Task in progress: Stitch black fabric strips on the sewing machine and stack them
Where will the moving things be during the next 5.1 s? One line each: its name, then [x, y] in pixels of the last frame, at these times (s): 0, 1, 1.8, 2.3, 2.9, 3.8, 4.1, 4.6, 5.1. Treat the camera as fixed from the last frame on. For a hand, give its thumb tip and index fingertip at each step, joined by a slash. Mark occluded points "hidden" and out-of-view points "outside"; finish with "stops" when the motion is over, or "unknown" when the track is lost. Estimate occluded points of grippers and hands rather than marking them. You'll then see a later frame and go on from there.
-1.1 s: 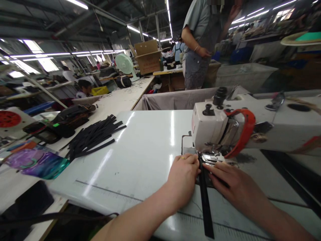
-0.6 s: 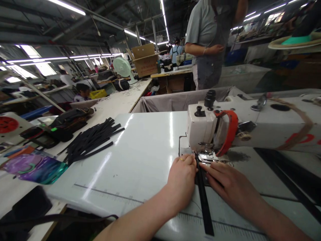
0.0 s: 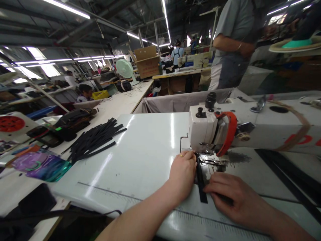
black fabric strip: [200, 177] [198, 158] [185, 149] [189, 199] [192, 203] [112, 154] stops
black fabric strip: hidden hidden hidden hidden hidden [221, 209] [216, 197] [213, 195] [210, 210]
left hand: [197, 161]/[198, 164] [198, 162]/[200, 168] [188, 149]/[188, 150] [192, 213]/[194, 203] [193, 192]/[194, 192] [217, 171]/[212, 170] [199, 157]/[196, 159] [199, 158]/[195, 158] [199, 160]/[199, 160]
right hand: [214, 190]/[205, 194] [209, 172]/[200, 165] [210, 173]/[202, 168] [206, 186]/[199, 178] [209, 184]/[203, 179] unknown

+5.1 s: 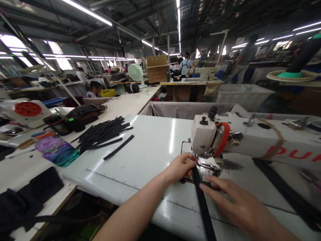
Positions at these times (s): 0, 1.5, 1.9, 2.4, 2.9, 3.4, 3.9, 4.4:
black fabric strip: [203, 204] [200, 196] [200, 195] [201, 188] [197, 173] [196, 162] stops
left hand: [198, 162]/[197, 163] [195, 167]/[196, 174] [193, 168]/[195, 174] [195, 164]/[196, 171] stops
right hand: [222, 200]/[201, 191] [208, 187]/[196, 180] [208, 188]/[196, 179] [208, 182]/[196, 174] [208, 183]/[199, 184] [208, 174]/[198, 169] stops

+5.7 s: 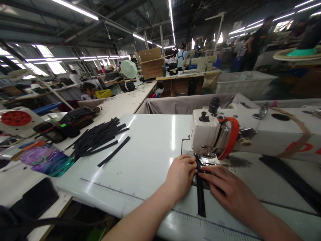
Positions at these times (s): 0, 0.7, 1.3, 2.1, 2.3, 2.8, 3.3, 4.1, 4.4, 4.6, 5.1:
black fabric strip: [200, 187] [201, 185] [199, 171] [198, 160] [198, 160] [199, 160] [198, 160] [172, 144] [165, 139] [143, 140] [142, 143]
left hand: [198, 169]/[199, 172] [199, 166]/[202, 173] [197, 163]/[200, 171] [200, 164]/[202, 170] [199, 165]/[201, 166] [198, 165]/[199, 165] [198, 164]/[198, 164] [193, 156]/[197, 158] [169, 149]/[171, 148] [166, 146]/[167, 148] [203, 169]/[203, 171]
right hand: [212, 180]/[200, 175] [212, 180]/[200, 173] [216, 186]/[204, 188] [211, 174]/[201, 167] [212, 174]/[201, 166] [212, 174]/[202, 166] [211, 174]/[203, 166] [211, 175]/[202, 168] [254, 170]/[248, 166] [292, 176]/[286, 181] [216, 191]/[202, 179]

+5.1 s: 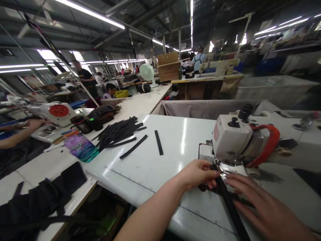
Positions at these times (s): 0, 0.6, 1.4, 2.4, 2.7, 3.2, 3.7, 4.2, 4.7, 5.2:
black fabric strip: [230, 204] [221, 203] [225, 205] [221, 179] [219, 168] [219, 166] [217, 178] [215, 191] [222, 193] [223, 195]
left hand: [225, 175]/[223, 177] [217, 172]/[217, 177] [217, 170]/[221, 181] [217, 171]/[219, 176] [217, 171]/[219, 178] [218, 170]/[219, 178] [212, 162]/[216, 160] [215, 174]/[216, 178] [220, 180]/[220, 184] [220, 177]/[220, 181]
right hand: [239, 199]/[223, 186] [235, 196]/[217, 184] [229, 192]/[217, 181] [236, 196]/[225, 197] [236, 188]/[222, 183] [234, 184]/[219, 175] [235, 185]/[222, 180] stops

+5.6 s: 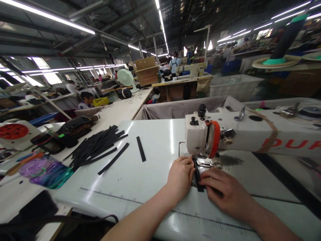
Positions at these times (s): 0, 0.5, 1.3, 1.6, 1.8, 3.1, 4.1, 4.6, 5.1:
black fabric strip: [198, 174] [195, 163] [195, 160] [193, 159] [194, 160] [148, 149] stops
black fabric strip: hidden hidden hidden hidden hidden [204, 201] [199, 186] [198, 181] [197, 176]
left hand: [194, 168]/[197, 171] [195, 168]/[197, 173] [195, 168]/[198, 172] [195, 168]/[197, 172] [196, 167]/[198, 172] [190, 165]/[194, 161] [194, 167]/[197, 170] stops
right hand: [209, 183]/[200, 185] [207, 175]/[198, 171] [207, 174]/[198, 170] [207, 173]/[203, 172] [207, 174]/[204, 174] [206, 187]/[191, 183] [210, 184]/[194, 175] [205, 185]/[196, 177] [207, 183]/[200, 184]

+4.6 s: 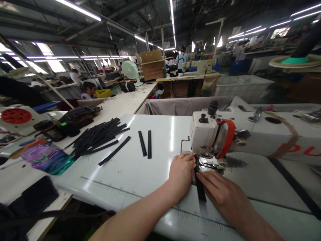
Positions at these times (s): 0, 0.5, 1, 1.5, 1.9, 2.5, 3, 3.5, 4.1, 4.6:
black fabric strip: [199, 181] [199, 176] [197, 165] [197, 160] [197, 159] [197, 161] [165, 156] [199, 195] [199, 196] [201, 194]
left hand: [196, 165]/[199, 167] [195, 164]/[198, 168] [194, 164]/[199, 167] [196, 166]/[199, 167] [196, 167]/[199, 165] [192, 163]/[197, 163] [191, 154]/[189, 158] [198, 177]/[200, 173] [199, 178]/[200, 175] [200, 175]/[201, 173]
right hand: [207, 185]/[197, 177] [209, 183]/[202, 184] [208, 177]/[200, 174] [208, 175]/[198, 166] [207, 174]/[198, 166] [208, 175]/[199, 167] [208, 175]/[199, 167] [204, 180]/[197, 173] stops

